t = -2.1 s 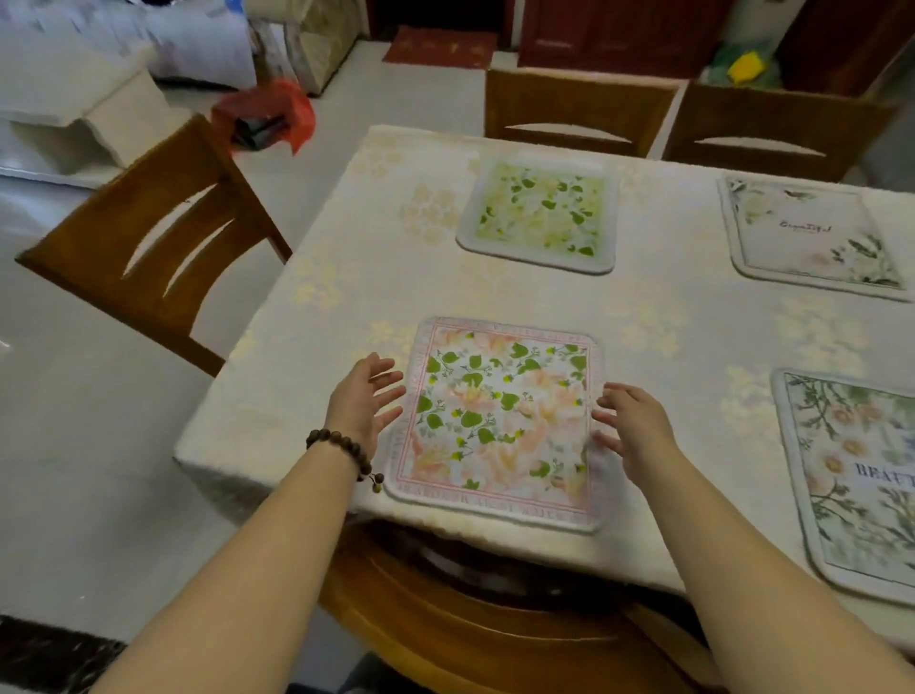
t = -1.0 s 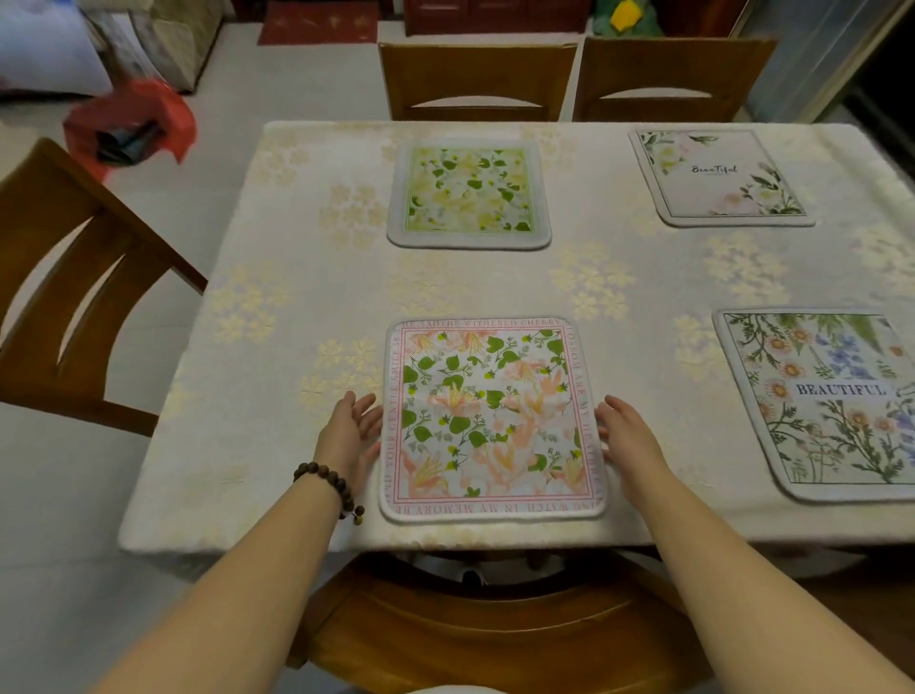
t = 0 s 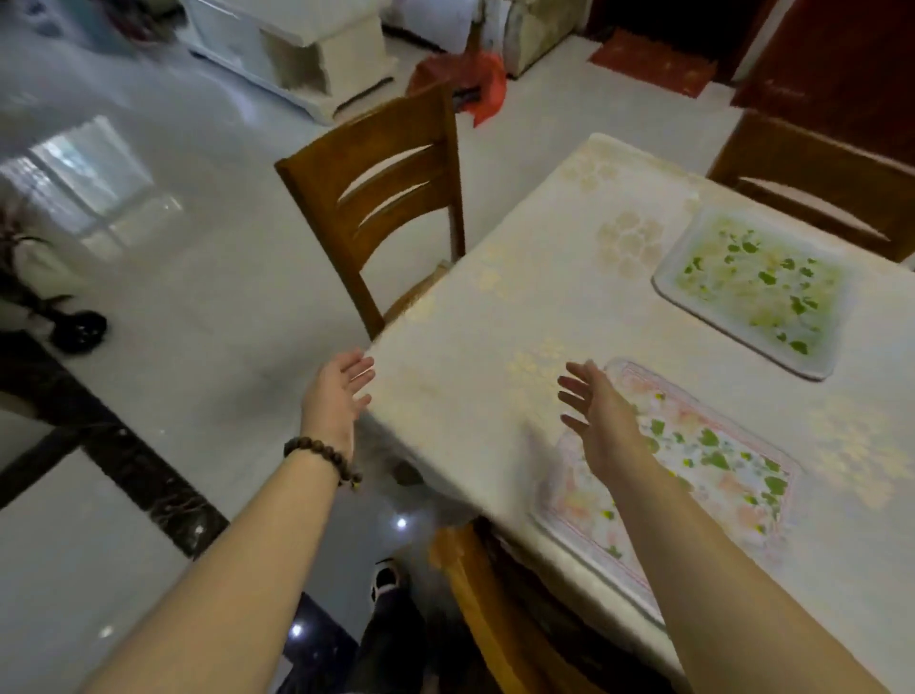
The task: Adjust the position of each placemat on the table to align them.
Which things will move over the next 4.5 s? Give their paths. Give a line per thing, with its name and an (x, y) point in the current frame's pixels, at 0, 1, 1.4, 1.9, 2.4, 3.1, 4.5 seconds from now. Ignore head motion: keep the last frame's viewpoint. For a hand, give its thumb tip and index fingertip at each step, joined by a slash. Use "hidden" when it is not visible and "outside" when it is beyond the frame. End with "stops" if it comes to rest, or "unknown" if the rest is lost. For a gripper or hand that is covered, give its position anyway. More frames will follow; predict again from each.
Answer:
left hand: (344, 360)/(364, 355) (23, 413)/(58, 402) (41, 309)/(69, 307) (99, 157)/(117, 161) (182, 72)/(197, 83) (336, 25)/(345, 35) (665, 8)/(667, 18)
right hand: (583, 364)/(560, 367) (227, 330)/(229, 344) (218, 270)/(220, 280) (231, 162)/(231, 177) (276, 87)/(273, 97) (409, 65)/(404, 73) (677, 62)/(671, 69)

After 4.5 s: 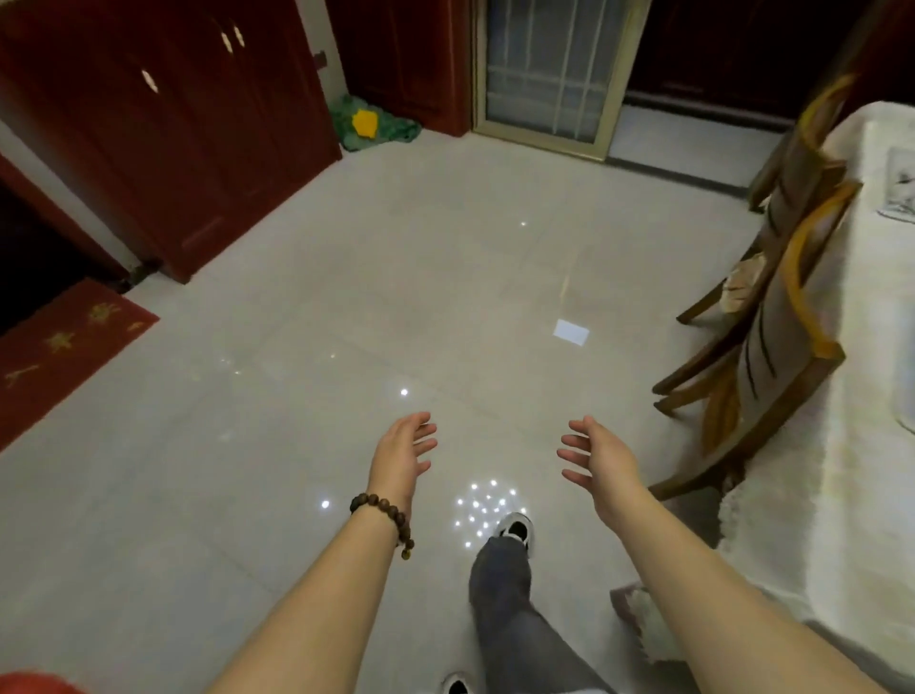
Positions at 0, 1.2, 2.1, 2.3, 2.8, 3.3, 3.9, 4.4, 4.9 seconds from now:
green and yellow floral placemat: (906, 379) (906, 379) (906, 379) (906, 379) outside outside outside stops
left hand: (418, 420)/(433, 416) (871, 111)/(885, 124) outside outside outside outside outside outside outside
right hand: (586, 419)/(565, 426) outside outside outside outside outside outside outside outside

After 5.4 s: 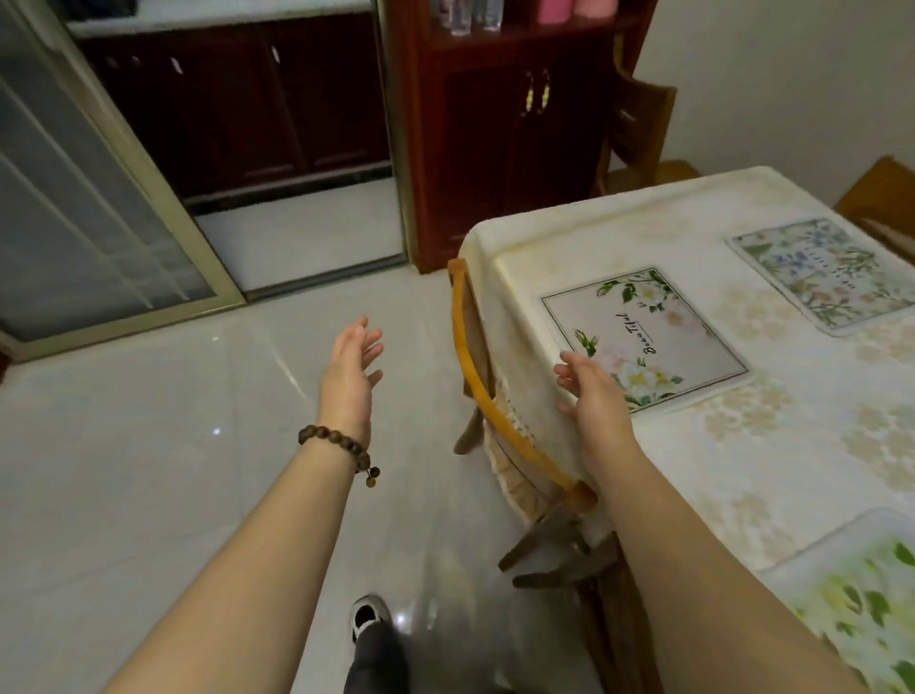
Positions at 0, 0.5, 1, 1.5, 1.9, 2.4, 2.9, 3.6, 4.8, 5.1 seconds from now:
white rose placemat with cursive 'BeauTiful' lettering: (640, 338) (640, 338) (640, 338) (640, 338) (640, 338) (631, 333) (634, 325) (632, 312) (651, 320) (647, 337)
left hand: (356, 328)/(366, 318) (267, 285)/(282, 282) (367, 219)/(380, 222) (516, 173)/(527, 180) (584, 202)/(593, 209) (578, 265)/(580, 275) (574, 269)/(573, 280) (604, 236)/(606, 244) (575, 268)/(582, 265) (560, 288)/(570, 283)
right hand: (571, 355)/(557, 353) (487, 307)/(484, 311) (526, 260)/(521, 264) (645, 257)/(638, 265) (682, 324)/(675, 329) (651, 391)/(650, 405) (685, 373)/(686, 382) (645, 338)/(656, 349) (711, 338)/(718, 345) (719, 329)/(716, 342)

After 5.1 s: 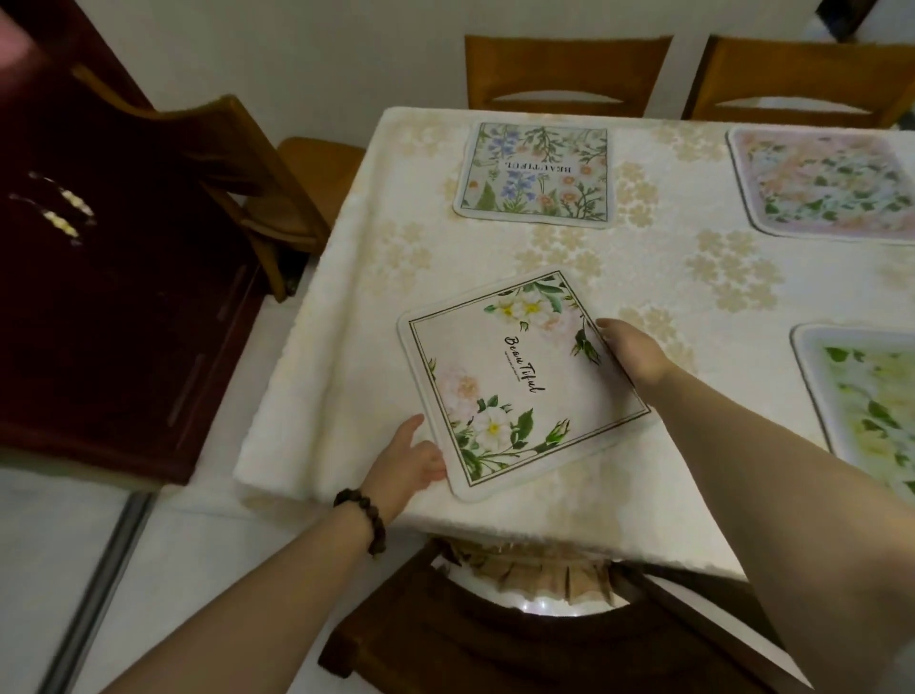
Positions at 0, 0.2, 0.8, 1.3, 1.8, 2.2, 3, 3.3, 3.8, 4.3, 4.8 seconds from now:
left hand: (432, 447)/(422, 417) (430, 443)/(424, 422) (421, 279)/(434, 292) (426, 277)/(432, 298) (389, 343)/(406, 362) (391, 367)/(410, 383) (406, 389)/(409, 395) (406, 395)/(410, 401) (409, 399)/(410, 400) (406, 415)/(404, 418) (412, 404)/(413, 405)
right hand: (595, 327)/(590, 330) (612, 330)/(602, 321) (580, 455)/(588, 428) (574, 459)/(582, 433) (631, 398)/(626, 382) (651, 392)/(645, 373) (638, 444)/(636, 421) (637, 451)/(636, 427) (655, 458)/(654, 434) (639, 476)/(635, 458) (633, 455)/(632, 437)

